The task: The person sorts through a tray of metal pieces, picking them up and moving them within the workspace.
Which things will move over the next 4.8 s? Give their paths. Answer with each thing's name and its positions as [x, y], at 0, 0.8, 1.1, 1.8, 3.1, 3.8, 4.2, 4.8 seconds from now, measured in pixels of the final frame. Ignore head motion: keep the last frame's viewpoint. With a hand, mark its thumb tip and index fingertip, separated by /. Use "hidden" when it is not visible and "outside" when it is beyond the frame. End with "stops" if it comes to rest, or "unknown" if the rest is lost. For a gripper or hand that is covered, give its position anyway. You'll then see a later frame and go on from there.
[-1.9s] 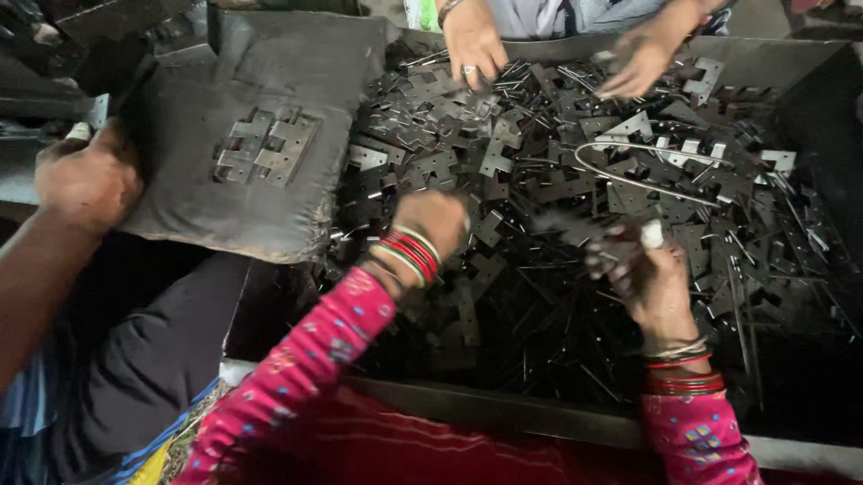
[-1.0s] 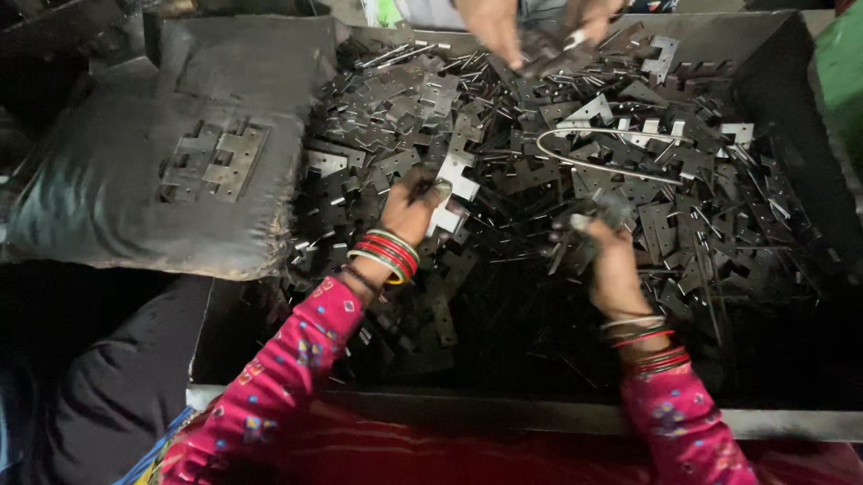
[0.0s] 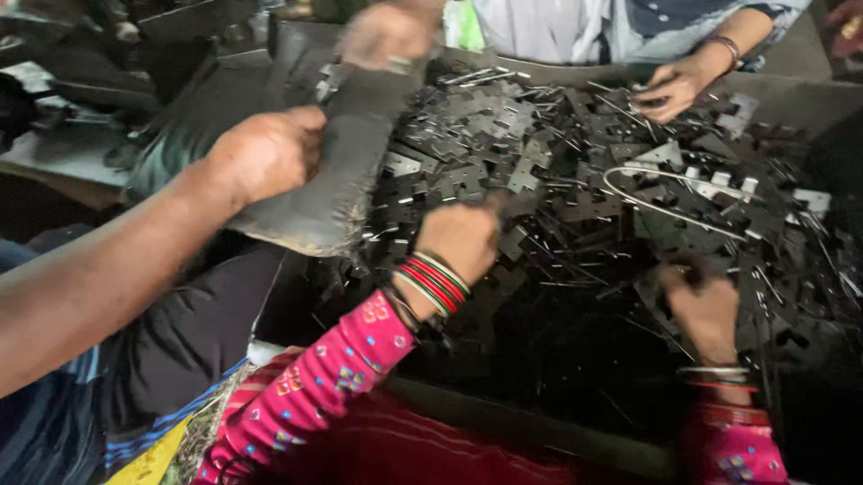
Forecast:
notched steel hinge leaf: [502, 216] [290, 154] stops
notched steel hinge leaf: hidden hidden [488, 228] [502, 244] [329, 139] [321, 162] stops
dark steel hinge leaf: [690, 273] [747, 284] [594, 288] [653, 282] hidden hidden hidden hidden
notched steel hinge leaf: hidden hidden hidden hidden hidden [501, 280] [528, 278] [556, 299]
left hand: [483, 237]/[489, 211] [471, 256]/[469, 263] [493, 257]/[477, 234] [494, 216]/[491, 224] [344, 143]/[332, 123] [487, 302]/[491, 294] [512, 275]/[518, 249] [561, 324]/[549, 284]
right hand: [667, 276]/[678, 260] [777, 267]/[759, 243] [573, 289]/[594, 285] [673, 252]/[662, 247] [712, 262]/[710, 251] [585, 293]/[593, 273] [573, 291]/[580, 276] [579, 279]/[557, 278]

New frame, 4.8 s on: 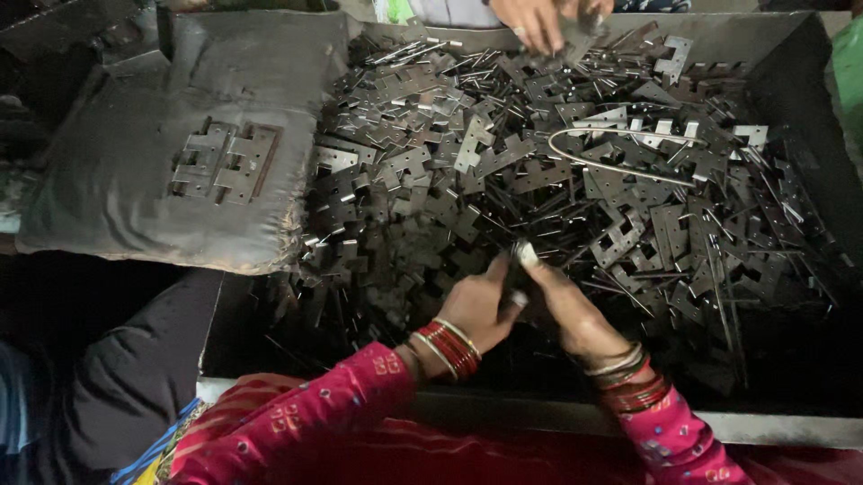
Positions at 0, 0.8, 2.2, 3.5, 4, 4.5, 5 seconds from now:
notched steel hinge leaf: [515, 276] [277, 133] [243, 163] hidden hidden hidden hidden
notched steel hinge leaf: hidden hidden [457, 216] [267, 132] [248, 159] hidden hidden
dark steel hinge leaf: hidden hidden hidden [633, 245] [688, 230] [569, 240] [654, 222]
notched steel hinge leaf: hidden hidden hidden hidden hidden [472, 226] [456, 209]
left hand: [521, 302]/[506, 261] [283, 147]/[277, 143] [444, 208]/[446, 200] [278, 145]/[276, 140] [430, 229]/[433, 213] [486, 250]/[476, 198] [441, 186]/[457, 189]
right hand: [535, 252]/[515, 253] [610, 221]/[617, 211] [685, 200]/[677, 203] [612, 255]/[613, 235] [777, 212]/[699, 200] [553, 253]/[570, 238] [645, 205]/[646, 198]

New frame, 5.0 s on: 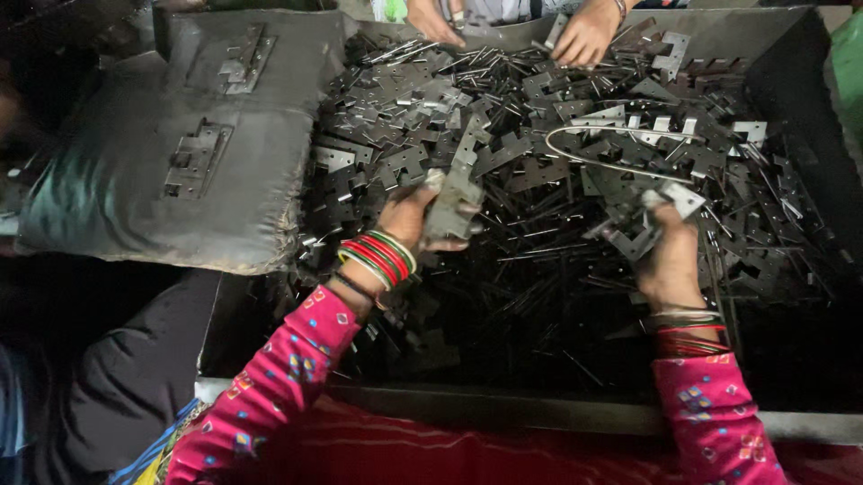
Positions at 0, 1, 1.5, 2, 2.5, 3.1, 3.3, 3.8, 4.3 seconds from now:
notched steel hinge leaf: [454, 205] [336, 151] [245, 152] [245, 152] [245, 152] [245, 152] hidden hidden hidden
notched steel hinge leaf: hidden hidden hidden [414, 208] [448, 194] [497, 248] [486, 216] [305, 126] [156, 123]
dark steel hinge leaf: hidden [613, 215] [634, 184] [506, 265] [557, 232] hidden hidden hidden hidden
left hand: [440, 182]/[456, 186] [349, 170]/[346, 167] [372, 189]/[363, 171] [436, 229]/[418, 212] [443, 184]/[445, 183] [486, 265]/[484, 237] [470, 239]/[472, 210] [312, 161]/[305, 138] [168, 152]/[137, 119]
right hand: [642, 206]/[643, 199] [592, 236]/[620, 216] [654, 210]/[653, 190] [501, 283]/[509, 262] [536, 244]/[537, 230] [535, 244]/[540, 232] [632, 240]/[669, 239] [634, 230]/[674, 244] [643, 240]/[681, 238]

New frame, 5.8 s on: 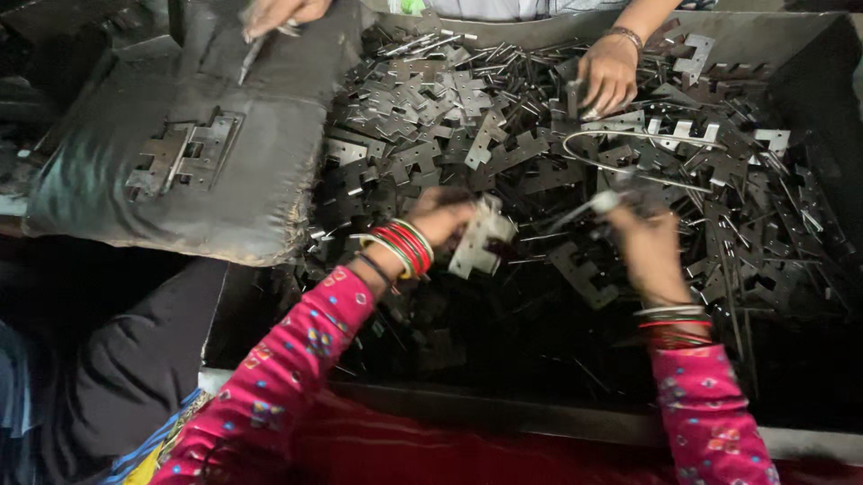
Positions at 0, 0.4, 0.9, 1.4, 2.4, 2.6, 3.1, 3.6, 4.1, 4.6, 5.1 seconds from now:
notched steel hinge leaf: [481, 237] [527, 255] [267, 125] [259, 154] [259, 154] [259, 154] hidden hidden hidden hidden hidden
notched steel hinge leaf: hidden hidden hidden hidden [470, 211] [488, 213] [473, 214] [524, 231] [220, 119] hidden hidden
left hand: [484, 212]/[477, 195] [524, 255]/[508, 243] [290, 120]/[284, 106] [445, 213]/[444, 209] [458, 174]/[462, 160] [483, 214]/[482, 187] [466, 204]/[470, 195] [496, 223]/[495, 214] [258, 122]/[251, 101] [460, 220]/[454, 215] [484, 291]/[487, 266]
right hand: [605, 206]/[612, 196] [553, 234]/[534, 239] [574, 284]/[605, 270] [605, 247]/[604, 235] [527, 264]/[538, 242] [532, 255]/[544, 241] [643, 195]/[628, 204] [586, 221]/[537, 221] [555, 228]/[535, 226] [604, 234]/[604, 222] [717, 352]/[735, 358]

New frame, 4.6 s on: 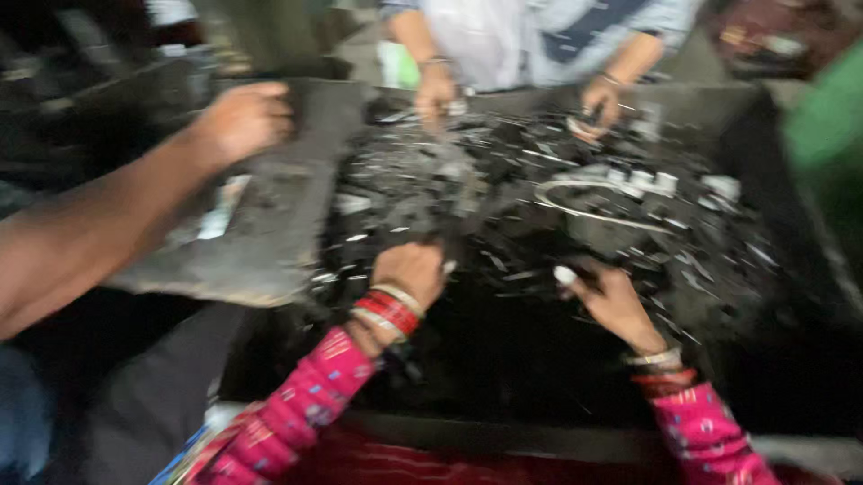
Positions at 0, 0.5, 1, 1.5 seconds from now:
long bent metal rods: hidden hidden [669, 349] [546, 313]
left hand: [439, 265]/[434, 261] [465, 330]/[466, 307] [515, 374]/[523, 357] [544, 351]/[549, 347]
right hand: [565, 272]/[565, 262] [680, 377]/[697, 382] [644, 359]/[658, 355] [600, 375]/[584, 379]

